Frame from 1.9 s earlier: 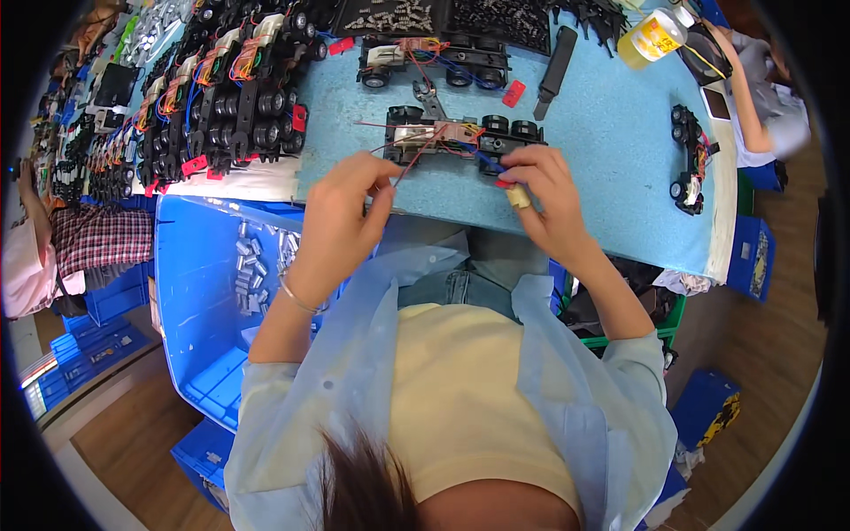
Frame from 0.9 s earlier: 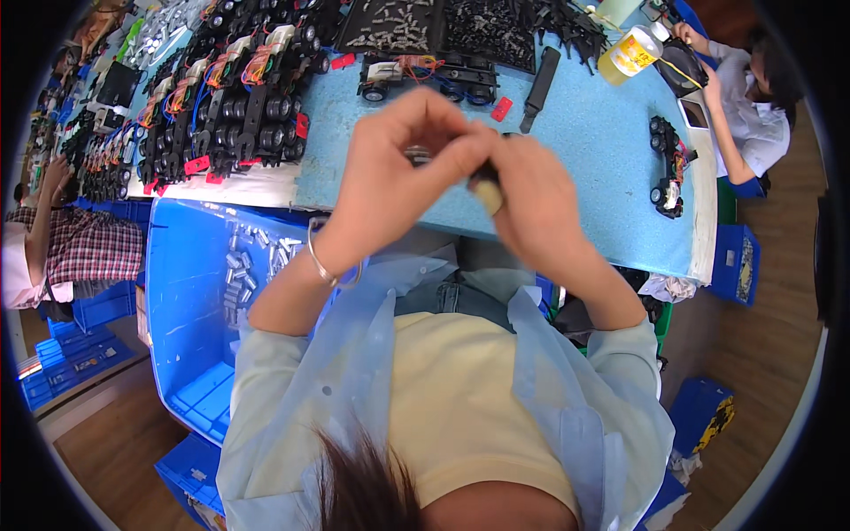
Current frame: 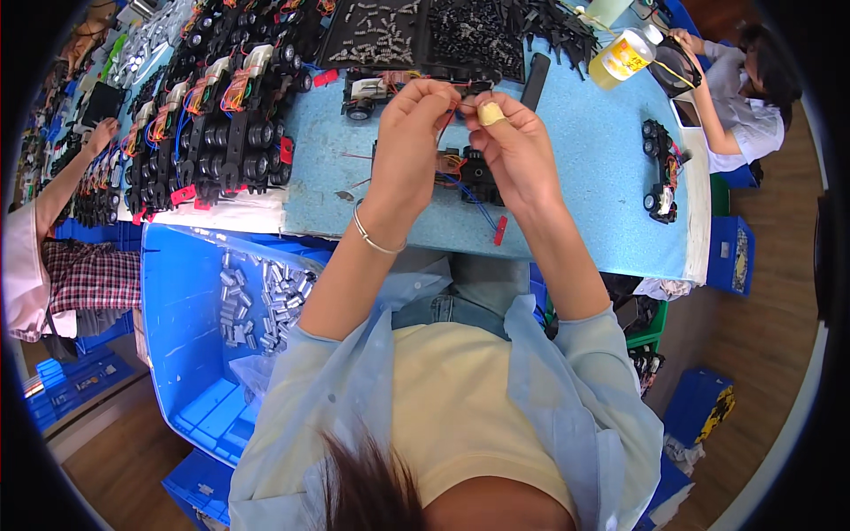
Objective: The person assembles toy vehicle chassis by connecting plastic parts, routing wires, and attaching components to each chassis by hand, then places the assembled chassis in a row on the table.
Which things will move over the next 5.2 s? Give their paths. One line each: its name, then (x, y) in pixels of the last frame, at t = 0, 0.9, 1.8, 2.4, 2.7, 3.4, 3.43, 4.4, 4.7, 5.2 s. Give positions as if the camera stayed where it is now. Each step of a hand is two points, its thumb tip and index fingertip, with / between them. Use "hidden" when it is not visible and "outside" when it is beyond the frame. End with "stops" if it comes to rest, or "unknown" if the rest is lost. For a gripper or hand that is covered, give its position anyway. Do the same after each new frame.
black plastic forked plate: hidden (479, 114) (491, 100) (502, 113) (509, 120) (495, 125) (495, 126) (495, 148) (502, 153) (505, 229)
left hand: (448, 89)/(453, 93) (467, 117)/(462, 114) (491, 118)/(479, 123) (491, 123)/(479, 127) (489, 126)/(476, 126) (453, 125)/(450, 143) (453, 124)/(450, 143) (469, 140)/(465, 129) (474, 147)/(470, 145) (461, 203)/(463, 198)
right hand: (478, 102)/(469, 105) (495, 111)/(481, 82) (512, 115)/(501, 85) (506, 129)/(503, 96) (519, 133)/(513, 99) (525, 134)/(509, 105) (526, 134)/(510, 103) (507, 160)/(516, 150) (513, 170)/(520, 157) (524, 27)/(529, 31)

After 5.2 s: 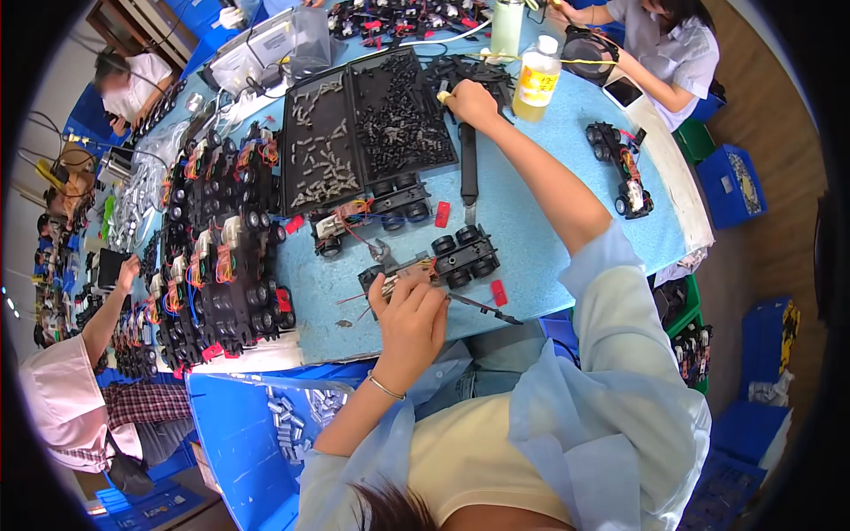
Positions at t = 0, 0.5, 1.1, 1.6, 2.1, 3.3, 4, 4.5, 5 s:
black toy truck chassis with wires: (430, 269) (419, 278) (426, 281) (415, 276) (416, 280) (417, 277) (422, 276) (431, 269) (430, 270)
black plastic forked plate: (485, 309) (484, 314) (471, 316) (469, 321) (467, 324) (468, 322) (471, 322) (479, 270) (459, 258)
left hand: (439, 301)/(438, 297) (441, 305)/(445, 300) (432, 311)/(435, 304) (432, 318)/(436, 310) (432, 321)/(433, 312) (432, 317)/(434, 312) (431, 316)/(432, 314) (441, 281)/(436, 283) (429, 275)/(425, 281)
right hand: (446, 100)/(453, 100) (454, 96)/(460, 102) (459, 244)/(472, 238) (460, 258)/(473, 254) (473, 224)/(470, 216) (471, 260)/(460, 254) (471, 263)/(453, 254) (503, 283)/(483, 269) (487, 263)/(461, 253)

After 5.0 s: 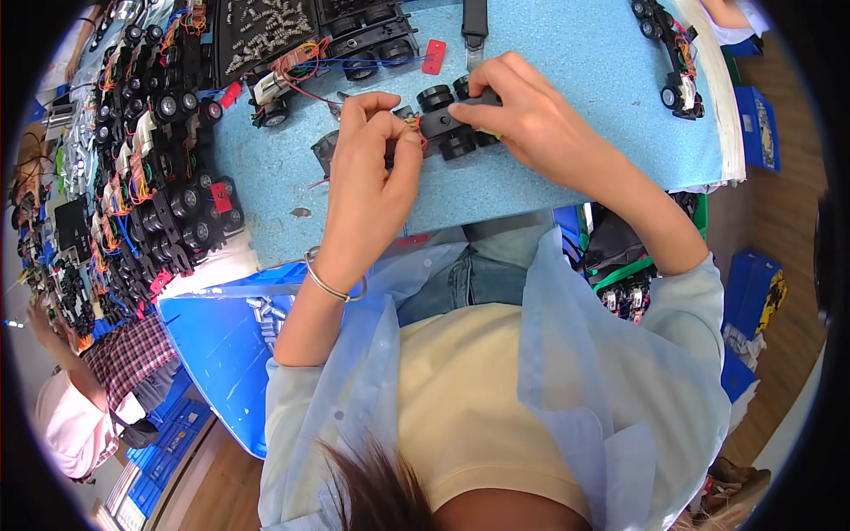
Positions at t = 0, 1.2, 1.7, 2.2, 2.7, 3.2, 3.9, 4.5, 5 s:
black toy truck chassis with wires: (414, 130) (398, 137) (398, 137) (398, 137) (398, 137) (398, 137) (399, 144) (411, 134) (407, 138)
black plastic forked plate: (458, 114) (446, 152) (453, 163) (454, 153) (457, 154) (484, 174) (482, 191) (479, 118) (456, 122)
left hand: (413, 137)/(407, 145) (423, 170)/(420, 138) (417, 159)/(418, 150) (420, 160)/(426, 145) (419, 157)/(424, 144) (419, 174)/(409, 166) (425, 196)/(417, 190) (435, 150)/(420, 154) (403, 149)/(397, 157)
right hand: (498, 123)/(461, 107) (503, 163)/(476, 131) (505, 195)/(488, 170) (508, 182)/(502, 168) (504, 181)/(502, 171) (510, 147)/(482, 117) (461, 123)/(443, 115) (521, 136)/(485, 111) (497, 128)/(459, 107)

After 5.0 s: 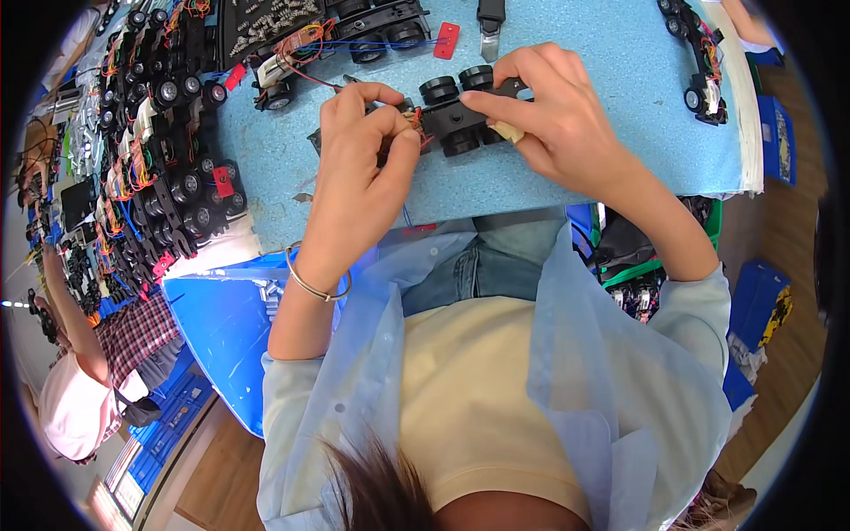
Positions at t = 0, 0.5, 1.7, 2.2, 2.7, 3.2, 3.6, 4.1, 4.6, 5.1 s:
black toy truck chassis with wires: (414, 126) (408, 128) (411, 164) (413, 158) (396, 189) (706, 359) (638, 358) (618, 329) hidden hidden
black plastic forked plate: (467, 112) (455, 117) (466, 150) (465, 145) hidden hidden hidden hidden hidden hidden
left hand: (410, 137)/(404, 146) (418, 139)/(411, 138) (412, 200)/(426, 167) (404, 195)/(426, 153) (391, 194)/(427, 160) (581, 246)/(636, 237) (561, 210)/(606, 184) (492, 188)/(523, 155) (410, 153)/(440, 117) (314, 88)/(308, 67)
right hand: (510, 119)/(471, 96) (500, 123)/(458, 100) (530, 145)/(514, 103) (492, 160)/(476, 98) (442, 208)/(423, 136) (702, 352)/(705, 359) (622, 350)/(626, 368) (602, 318)/(605, 341) (668, 316)/(674, 324) (440, 71)/(411, 39)

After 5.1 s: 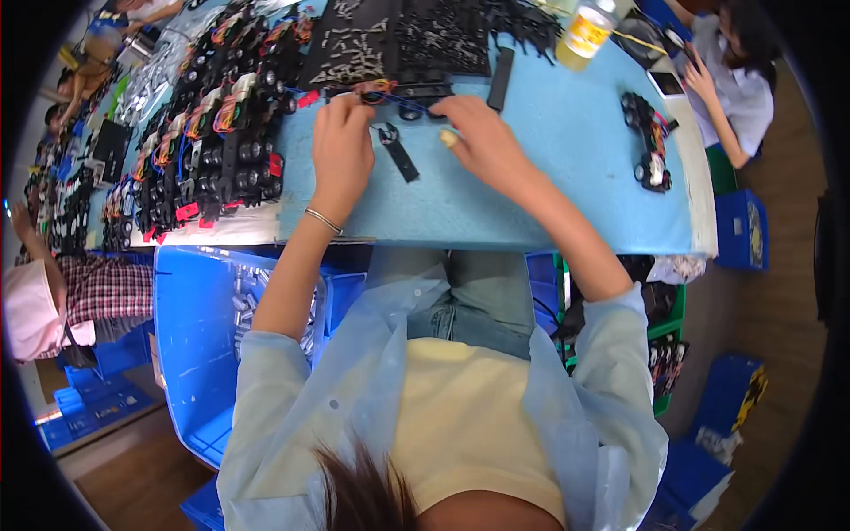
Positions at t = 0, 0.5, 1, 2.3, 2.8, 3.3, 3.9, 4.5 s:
black toy truck chassis with wires: (392, 97) (384, 95) (395, 159) (428, 166) stops
black plastic forked plate: (398, 153) (386, 134) (355, 35) hidden hidden (426, 113) (432, 104) (440, 99)
left hand: (366, 126)/(368, 109) (351, 87)/(353, 87) (356, 76)/(364, 80) (402, 94)/(409, 96) (390, 88)/(399, 96) (404, 111)/(413, 114) (431, 107)/(423, 115) (440, 109)/(427, 116)
right hand: (453, 136)/(441, 109) (412, 147)/(400, 115) (449, 179)/(437, 117) (410, 92)/(401, 91) (432, 82)/(423, 82) (447, 89)/(426, 64) (449, 96)/(434, 81) (467, 99)/(450, 83)

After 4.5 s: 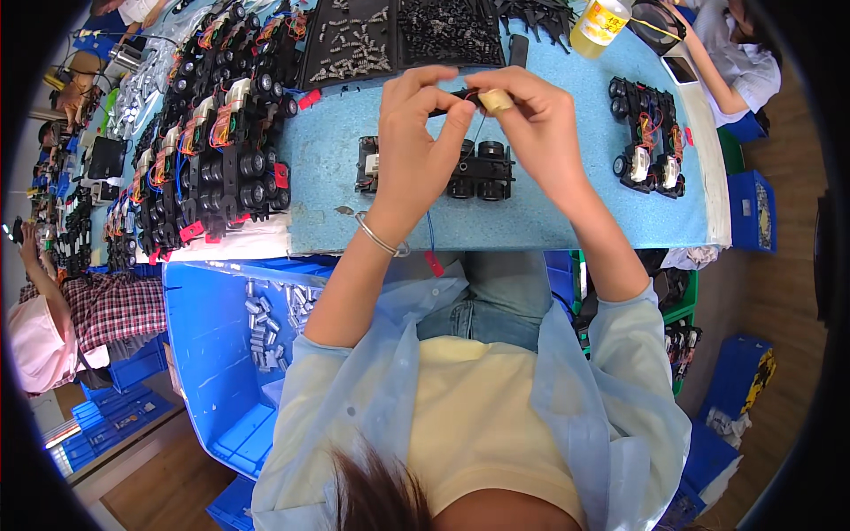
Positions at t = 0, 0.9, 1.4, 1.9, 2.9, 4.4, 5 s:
black toy truck chassis with wires: (449, 169) (449, 169) (449, 169) (449, 169) (420, 174) (420, 175) (427, 159)
black plastic forked plate: (458, 100) (479, 113) (473, 125) (479, 120) (463, 216) (472, 216) (478, 209)
left hand: (459, 111)/(445, 119) (444, 124)/(436, 130) (432, 132)/(425, 140) (447, 132)/(442, 129) (427, 194)/(424, 188) (429, 207)/(428, 203) (436, 195)/(439, 193)
right hand: (486, 98)/(468, 82) (503, 121)/(487, 88) (513, 128)/(493, 100) (506, 124)/(491, 106) (559, 39)/(562, 36) (466, 152)/(475, 144) (463, 41)/(459, 34)

